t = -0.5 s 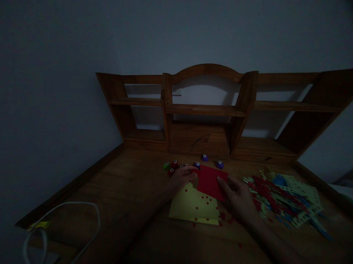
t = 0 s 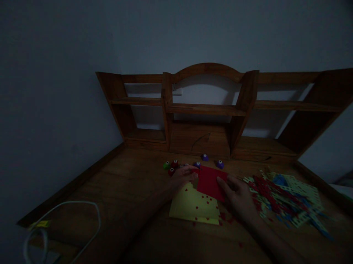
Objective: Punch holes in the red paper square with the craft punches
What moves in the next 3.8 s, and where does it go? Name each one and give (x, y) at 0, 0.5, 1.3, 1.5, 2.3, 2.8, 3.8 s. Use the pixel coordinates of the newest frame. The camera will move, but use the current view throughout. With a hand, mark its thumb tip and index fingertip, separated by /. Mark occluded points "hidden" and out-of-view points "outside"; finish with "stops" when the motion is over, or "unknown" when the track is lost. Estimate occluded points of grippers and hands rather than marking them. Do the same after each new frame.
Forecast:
right hand: (220, 179)/(221, 187) (219, 181)/(220, 189) (217, 182)/(216, 189) (216, 183)/(215, 189) (216, 183)/(216, 189) (215, 184)/(215, 190) (214, 184)/(213, 189)

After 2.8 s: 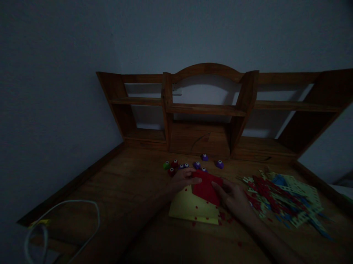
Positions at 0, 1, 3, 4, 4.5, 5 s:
red paper square: (207, 187) (208, 186) hidden (217, 178) stops
red craft punch: (172, 172) (172, 172) (172, 172) (172, 172) (172, 172) (178, 162)
left hand: (201, 181)/(199, 173) (200, 177)/(199, 172) (214, 188)/(221, 183) unknown

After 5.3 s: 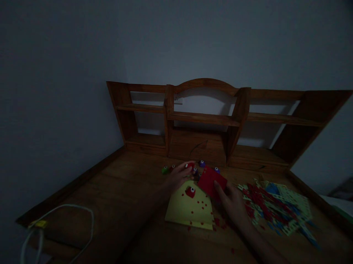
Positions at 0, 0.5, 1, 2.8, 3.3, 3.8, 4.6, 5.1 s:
red craft punch: (190, 166) (189, 173) (191, 174) (190, 184) (193, 187) (193, 187) (193, 187) hidden
purple craft punch: (179, 175) (179, 175) (179, 175) (179, 175) (179, 175) (178, 170) (195, 176) (195, 177)
left hand: (191, 169)/(194, 163) (188, 169)/(194, 168) (194, 177)/(195, 171) (198, 185)/(196, 186) (174, 164)/(175, 162) (181, 172)/(180, 171) (196, 182)/(195, 173) (196, 184)/(192, 175)
right hand: (217, 184)/(215, 187) (219, 181)/(218, 178) (222, 179)/(219, 179) (216, 184)/(214, 182) (218, 184)/(215, 181) (217, 183)/(215, 182) stops

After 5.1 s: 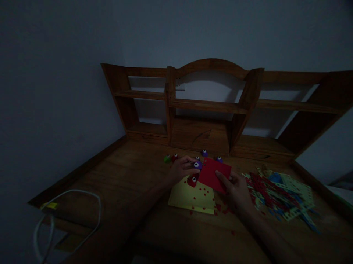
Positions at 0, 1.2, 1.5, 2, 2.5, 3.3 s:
left hand: (199, 173)/(195, 164) (199, 170)/(201, 162) (200, 173)/(200, 161) (201, 178)/(201, 170) stops

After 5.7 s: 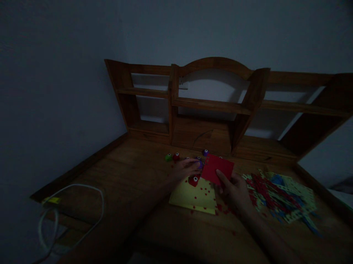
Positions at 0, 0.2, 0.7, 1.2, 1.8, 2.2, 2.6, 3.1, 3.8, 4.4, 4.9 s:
red paper square: (217, 170) (216, 170) (215, 171) (214, 172) (213, 173) (212, 175) (213, 177) (222, 172) stops
purple craft punch: hidden (199, 165) (200, 166) (201, 170) (201, 171) (200, 171) (200, 173) (198, 162) (182, 156) stops
right hand: (219, 173)/(220, 184) (218, 173)/(220, 185) (218, 174)/(219, 185) (216, 176)/(218, 186) (215, 177)/(217, 186) (215, 178)/(215, 184) (213, 179)/(214, 186) (219, 172)/(219, 182) (221, 172)/(221, 184) (218, 173)/(220, 186) (219, 174)/(219, 185)

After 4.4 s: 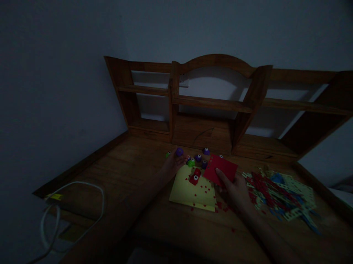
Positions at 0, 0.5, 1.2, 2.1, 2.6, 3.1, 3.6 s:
red paper square: (220, 171) (219, 170) (221, 171) (220, 171) (220, 171) (221, 171) (212, 176)
purple craft punch: (180, 152) (181, 154) (185, 158) (185, 158) (176, 152) hidden hidden
left hand: (178, 148)/(183, 153) (188, 156)/(185, 155) (189, 164)/(186, 160) (187, 152)/(188, 157) (182, 150)/(180, 152) (182, 158)/(179, 156) (185, 155)/(186, 158)

